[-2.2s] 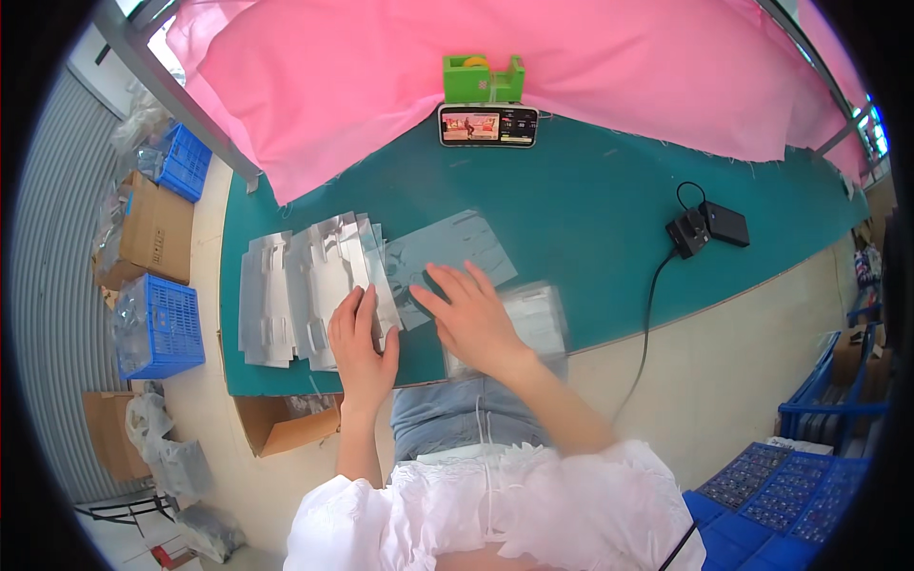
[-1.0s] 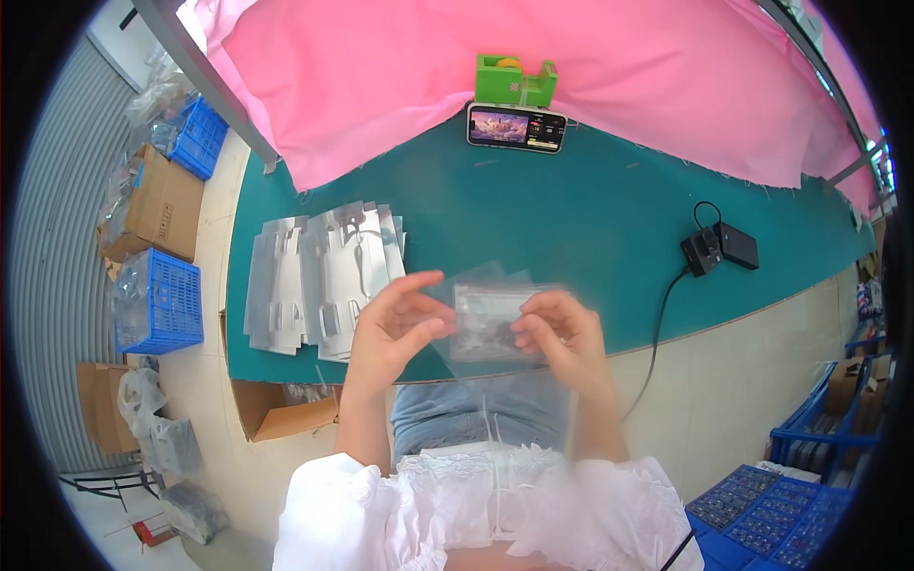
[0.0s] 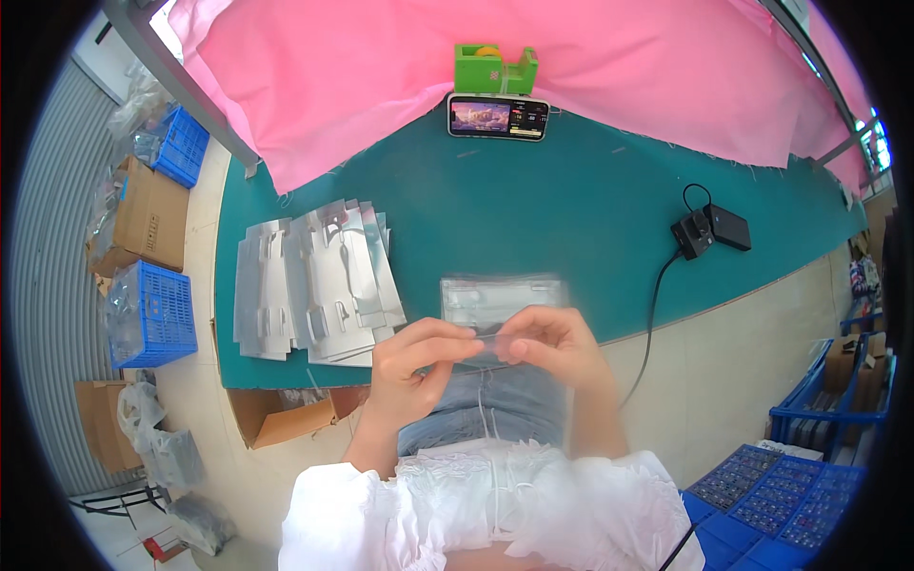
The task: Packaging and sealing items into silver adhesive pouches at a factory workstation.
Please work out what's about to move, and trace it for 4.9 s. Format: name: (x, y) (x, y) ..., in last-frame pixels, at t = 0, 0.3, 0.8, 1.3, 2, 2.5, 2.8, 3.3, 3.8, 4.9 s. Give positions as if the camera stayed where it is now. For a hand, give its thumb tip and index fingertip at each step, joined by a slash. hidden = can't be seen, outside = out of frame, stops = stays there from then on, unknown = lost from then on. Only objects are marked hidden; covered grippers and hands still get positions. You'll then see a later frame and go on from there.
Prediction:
clear plastic packaging sheet: (493, 378) (506, 391) (502, 383) (502, 379) (500, 296) (507, 397) (528, 414) (486, 390) (482, 358) (500, 367)
left hand: (445, 349)/(471, 342) (476, 416)/(499, 361) (491, 401)/(505, 356) (490, 402)/(493, 361) (493, 360)/(502, 324) (514, 407)/(523, 380) (519, 484)/(542, 391) (461, 464)/(494, 412) (518, 345)/(531, 268) (505, 347)/(497, 284)
right hand: (511, 345)/(503, 340) (543, 384)/(547, 360) (521, 385)/(532, 350) (515, 387)/(522, 355) (521, 359)/(536, 328) (537, 410)/(561, 379) (563, 408)/(577, 382) (475, 326)/(464, 323) (496, 337)/(494, 296) (520, 328)/(523, 310)

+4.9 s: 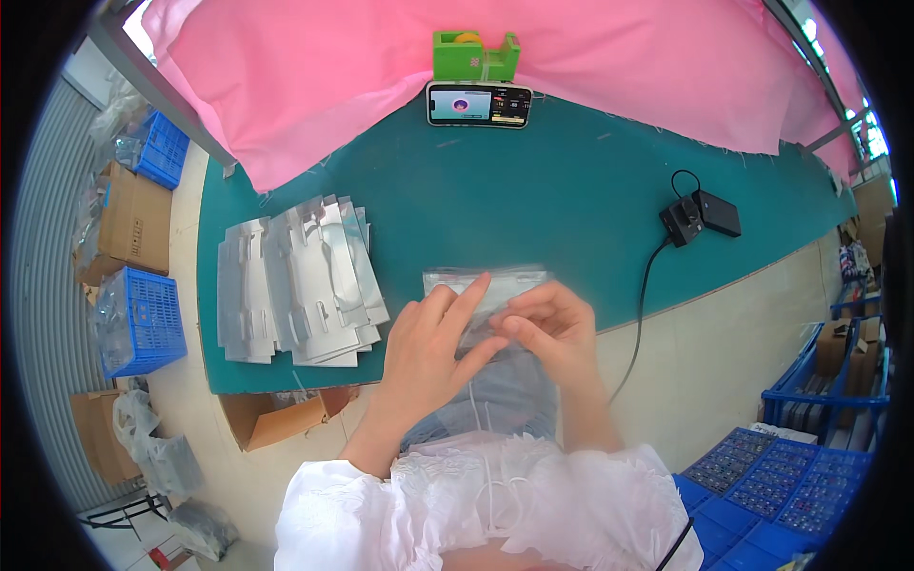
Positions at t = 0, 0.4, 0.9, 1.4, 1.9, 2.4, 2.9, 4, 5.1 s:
left hand: (493, 343)/(483, 279) (496, 345)/(488, 285) (502, 361)/(501, 305) (507, 370)/(505, 334) (503, 367)/(504, 344) (500, 370)/(500, 343) (492, 366)/(494, 342) (472, 365)/(474, 344) (482, 335)/(488, 294)
right hand: (508, 323)/(510, 305) (510, 330)/(506, 295) (522, 349)/(514, 318) (523, 359)/(516, 333) (523, 357)/(514, 339) (516, 357)/(505, 339) (522, 352)/(512, 336) (539, 335)/(529, 316) (498, 334)/(519, 309)

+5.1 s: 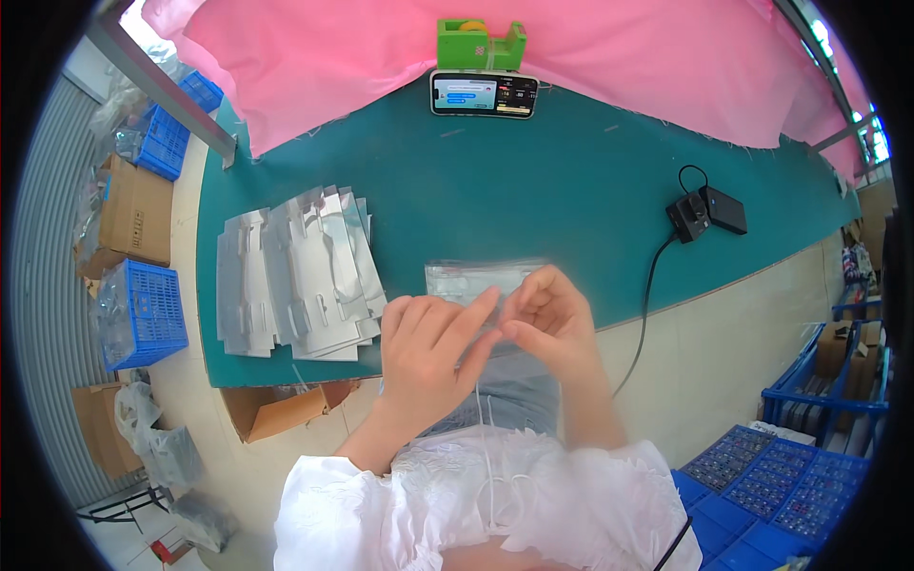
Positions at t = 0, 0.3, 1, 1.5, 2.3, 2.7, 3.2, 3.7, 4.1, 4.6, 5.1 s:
clear plastic packaging sheet: (478, 350) (464, 350) (465, 356) (465, 362) (484, 332) (478, 333) (477, 332) (492, 331) (497, 334) (512, 328) (486, 301)
left hand: (487, 331)/(493, 289) (501, 341)/(504, 285) (507, 362)/(514, 322) (509, 370)/(509, 341) (457, 368)/(460, 307) (472, 358)/(479, 304) (457, 374)/(454, 300) (461, 365)/(460, 299) (465, 356)/(463, 301) (449, 343)/(465, 306) (431, 295)/(433, 266)
right hand: (503, 330)/(525, 304) (511, 331)/(537, 302) (509, 357)/(519, 329) (514, 363)/(522, 342) (564, 334)/(572, 312) (505, 339)/(500, 297) (491, 363)/(483, 310) (482, 369)/(473, 319) (483, 354)/(476, 305) (485, 345)/(471, 297) (499, 224)/(489, 179)

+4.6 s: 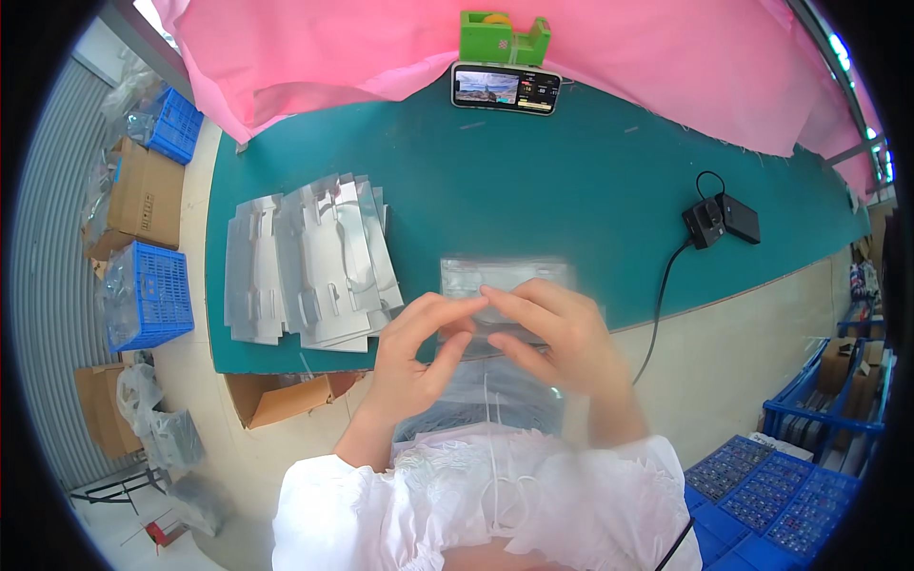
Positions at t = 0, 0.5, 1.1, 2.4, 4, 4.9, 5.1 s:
clear plastic packaging sheet: (526, 325) (498, 297) (497, 287) (500, 286) (511, 318) (531, 341) (534, 343)
left hand: (461, 339)/(479, 301) (443, 288)/(447, 259) (445, 279)/(434, 239) (453, 283)/(439, 240) (466, 324)/(433, 244) (479, 352)/(480, 336) (479, 352)/(479, 339)
right hand: (497, 341)/(486, 293) (515, 219)/(507, 173) (516, 113)/(508, 48) (524, 97)/(514, 74) (485, 308)/(468, 284) (501, 351)/(503, 329) (503, 358)/(497, 334)

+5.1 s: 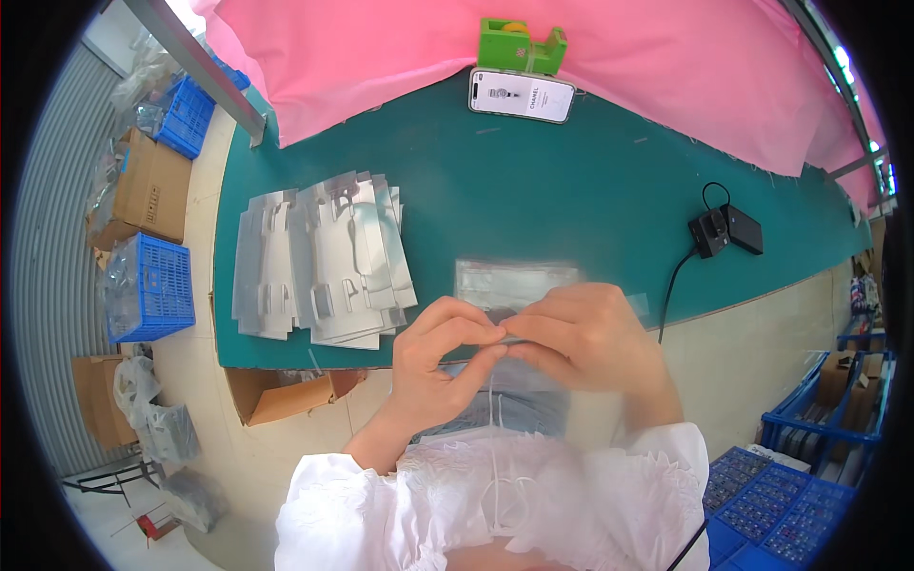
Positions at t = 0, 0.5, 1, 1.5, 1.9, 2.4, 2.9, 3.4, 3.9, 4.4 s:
clear plastic packaging sheet: (550, 343) (541, 342) (529, 340) (527, 339) (522, 341) (515, 348) (506, 350) (498, 351) (490, 353) (489, 338)
left hand: (495, 351)/(497, 337) (488, 341)/(491, 331) (481, 335)/(481, 326) (484, 329)/(484, 320) (477, 327)/(475, 322) (472, 328)/(470, 321) (462, 324)/(456, 316) (452, 323)/(443, 318) (434, 321)/(429, 314) (432, 325)/(433, 307)
right hand: (519, 356)/(515, 332) (512, 356)/(505, 329) (517, 337)/(519, 321) (519, 332)/(523, 308) (515, 337)/(524, 320) (516, 352)/(522, 334) (520, 356)/(528, 333) (521, 355)/(528, 335) (533, 355)/(535, 342) (548, 338)/(551, 323)

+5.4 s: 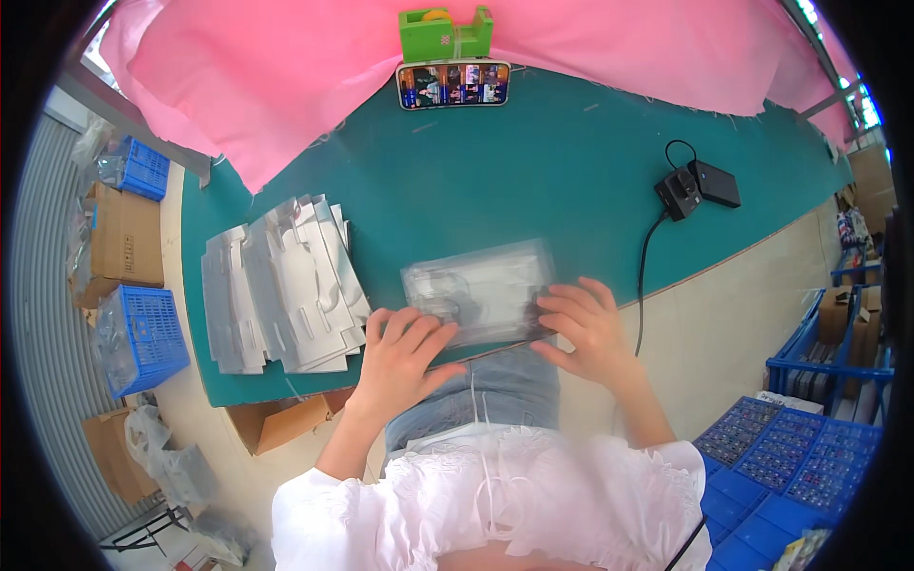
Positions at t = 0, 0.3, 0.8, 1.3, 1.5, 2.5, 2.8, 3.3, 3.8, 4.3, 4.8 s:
left hand: (447, 351)/(446, 343) (438, 355)/(438, 352) (429, 347)/(453, 323) (432, 355)/(455, 334) (450, 355)/(459, 325) (465, 347)/(464, 284) (468, 343)/(468, 293) (326, 394)/(320, 382) (279, 398)/(266, 388) (204, 401)/(195, 389) (200, 397)/(189, 390)
right hand: (544, 337)/(550, 328) (537, 343)/(544, 337) (535, 336)/(518, 323) (539, 340)/(525, 331) (538, 334)/(529, 322) (520, 336)/(510, 267) (553, 198)/(548, 175) (512, 90)/(517, 61) stops

